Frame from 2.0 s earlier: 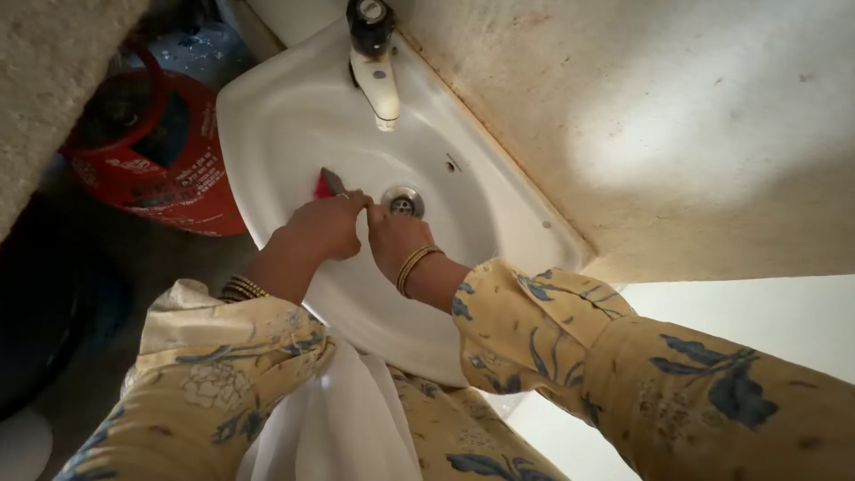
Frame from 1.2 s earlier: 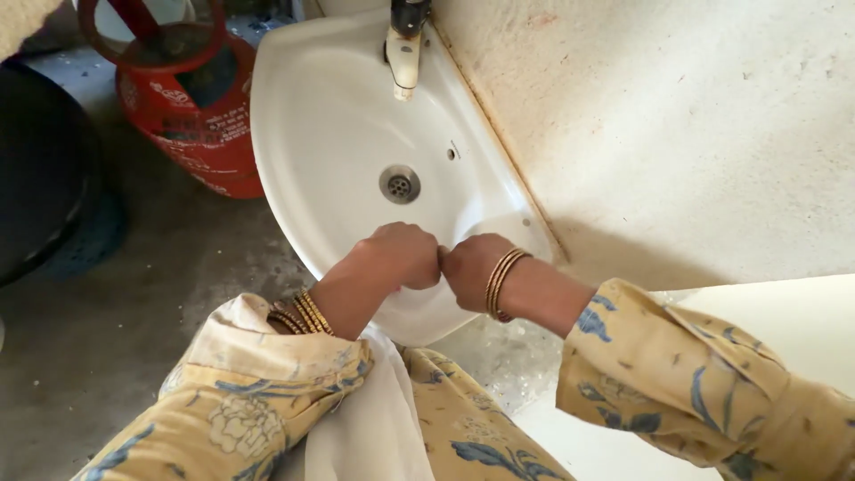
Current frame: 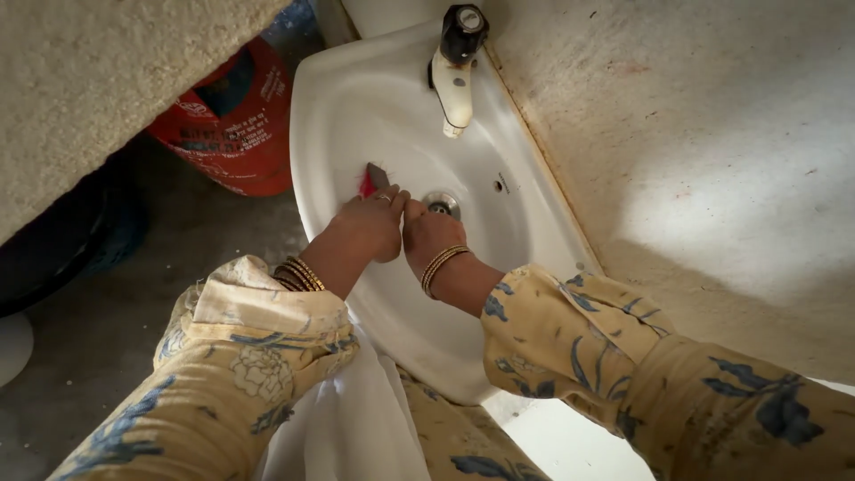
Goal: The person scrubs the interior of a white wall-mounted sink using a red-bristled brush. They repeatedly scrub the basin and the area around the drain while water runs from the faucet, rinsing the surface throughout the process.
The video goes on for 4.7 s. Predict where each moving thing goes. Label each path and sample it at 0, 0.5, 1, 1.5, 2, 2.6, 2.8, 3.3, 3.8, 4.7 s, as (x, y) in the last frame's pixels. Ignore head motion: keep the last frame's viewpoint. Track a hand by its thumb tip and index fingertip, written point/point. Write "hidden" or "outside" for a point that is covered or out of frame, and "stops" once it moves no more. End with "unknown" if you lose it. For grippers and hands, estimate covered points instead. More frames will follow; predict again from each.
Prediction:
brown scrub brush with red bristles: (378, 182) (416, 219) (455, 258) (443, 195) (374, 198) (373, 213) (421, 198) (375, 207) (422, 198) (396, 209)
left hand: (384, 236)/(401, 190) (420, 268)/(433, 248) (427, 262)/(433, 260) (366, 243)/(376, 215) (322, 249)/(308, 202) (323, 248)/(312, 214) stops
right hand: (427, 266)/(422, 208) (460, 277)/(451, 246) (471, 260)/(476, 279) (453, 224)/(442, 228) (401, 239)/(395, 246) (404, 245)/(397, 255) (425, 234)/(422, 245) (427, 231)/(421, 241) (447, 232)/(434, 246) (434, 240)/(427, 251)

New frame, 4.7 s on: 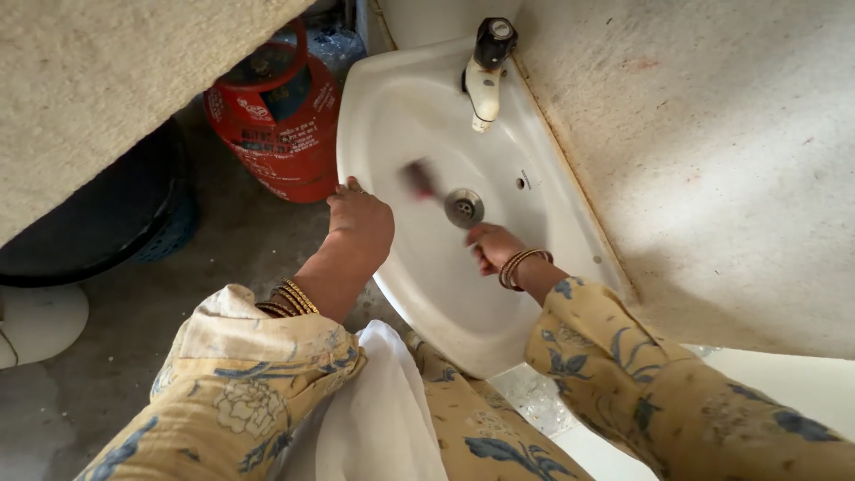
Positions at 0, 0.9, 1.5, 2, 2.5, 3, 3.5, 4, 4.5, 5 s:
brown scrub brush with red bristles: (440, 200) (436, 209) (443, 198) (442, 193) (468, 175) (431, 198) (491, 224) (415, 217) (419, 202) (471, 210)
left hand: (368, 235)/(362, 203) (370, 240)/(363, 210) (374, 243)/(365, 210) (370, 244)/(364, 210) (375, 242)/(369, 209) (366, 236)/(362, 204) (369, 227)/(366, 203) (361, 221)/(366, 215) (359, 237)/(355, 157) (351, 240)/(335, 168)
right hand: (475, 233)/(467, 243) (470, 242)/(464, 249) (473, 228)/(469, 237) (463, 231)/(454, 236) (478, 203)/(468, 213) (471, 225)/(469, 242) (501, 239)/(508, 251) (458, 247)/(456, 265) (440, 236)/(438, 251) (476, 235)/(471, 244)

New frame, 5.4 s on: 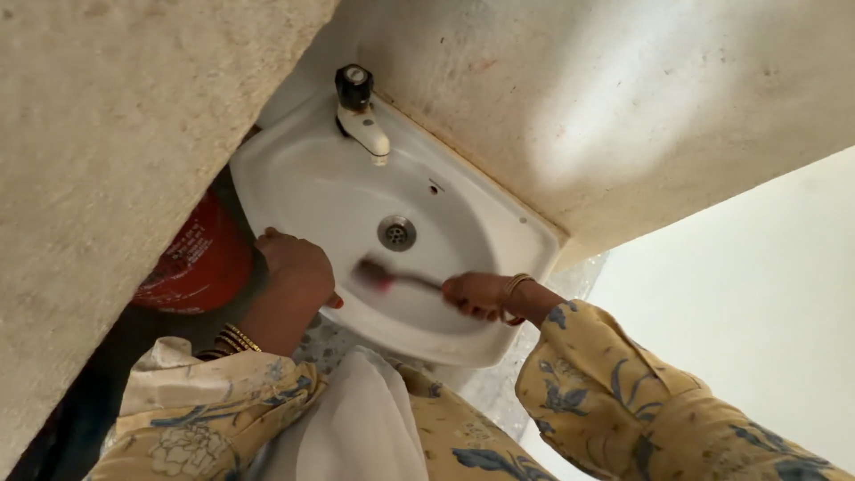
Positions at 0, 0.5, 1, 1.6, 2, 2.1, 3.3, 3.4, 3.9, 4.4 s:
brown scrub brush with red bristles: (407, 281) (437, 262) (395, 254) (366, 229) (388, 255) (422, 228) (366, 246) (406, 227) (377, 273) (412, 231)
left hand: (333, 308)/(296, 255) (328, 310)/(296, 264) (346, 303)/(292, 238) (354, 301)/(299, 236) (339, 309)/(299, 258) (339, 312)/(302, 267) stops
right hand: (449, 300)/(457, 305) (468, 281)/(464, 277) (422, 284)/(423, 293) (388, 257)/(392, 257) (427, 265)/(433, 275) (437, 253)/(443, 262) (405, 268)/(407, 275) (419, 264)/(413, 265) (422, 292)/(430, 306) (434, 254)/(427, 262)

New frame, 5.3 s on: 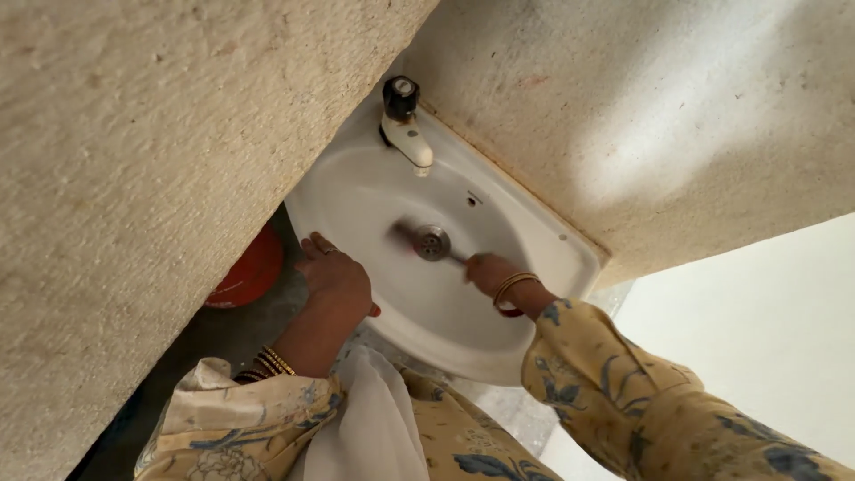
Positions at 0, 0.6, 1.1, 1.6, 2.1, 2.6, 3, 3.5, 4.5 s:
brown scrub brush with red bristles: (434, 249) (422, 258) (428, 218) (427, 233) (451, 206) (433, 249) (464, 218) (448, 265) (431, 268)
left hand: (373, 315)/(338, 261) (365, 304)/(339, 253) (368, 294)/(361, 277) (387, 301)/(367, 265) (388, 311)/(366, 272) (388, 308)/(366, 269) (387, 310)/(364, 270) (386, 305)/(364, 268) (382, 313)/(362, 278)
right hand: (470, 278)/(467, 280) (472, 280)/(468, 288) (455, 238)/(455, 250) (477, 246)/(483, 252) (475, 217)/(489, 236) (475, 239)/(498, 250) (494, 225)/(489, 223) (503, 240)/(501, 244) (480, 274)/(481, 285)

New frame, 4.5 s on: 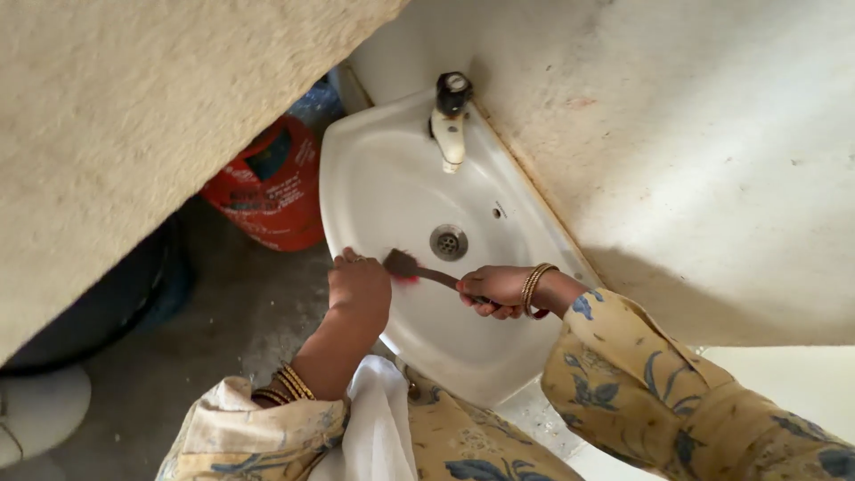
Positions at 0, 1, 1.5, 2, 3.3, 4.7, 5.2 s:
brown scrub brush with red bristles: (430, 274) (414, 284) (457, 253) (407, 229) (458, 249) (438, 260) (419, 266)
left hand: (371, 305)/(361, 267) (358, 313)/(345, 257) (347, 300)/(344, 267) (361, 304)/(349, 271) (346, 286)/(344, 266) stops
right hand: (476, 291)/(475, 303) (460, 306)/(456, 316) (461, 285)/(454, 292) (433, 259)/(431, 270) (461, 272)/(454, 287) (445, 282)/(442, 291) (452, 298)/(441, 304)

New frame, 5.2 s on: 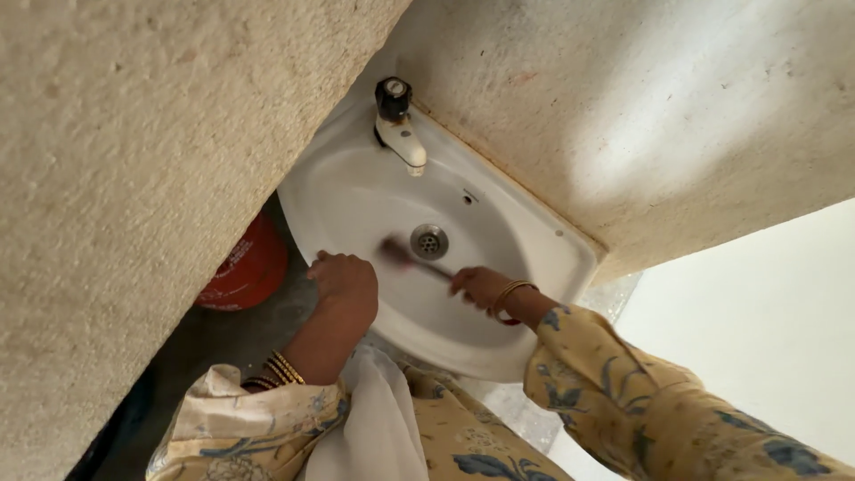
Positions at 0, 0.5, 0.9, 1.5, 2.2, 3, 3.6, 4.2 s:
brown scrub brush with red bristles: (422, 265) (407, 270) (401, 269) (422, 257) (444, 232) (449, 220) (398, 265) (409, 211)
left hand: (355, 298)/(346, 281) (356, 296)/(349, 278) (358, 292)/(346, 272) (352, 293)/(343, 274) (349, 294)/(327, 250) (360, 306)/(330, 255) (343, 290)/(326, 255) (349, 302)/(344, 292)
right hand: (462, 286)/(452, 295) (446, 292)/(446, 306) (445, 290)/(445, 308) (454, 276)/(449, 280) (468, 252)/(464, 257) (477, 249)/(468, 249) (434, 283)/(439, 297) (433, 227)/(431, 237)

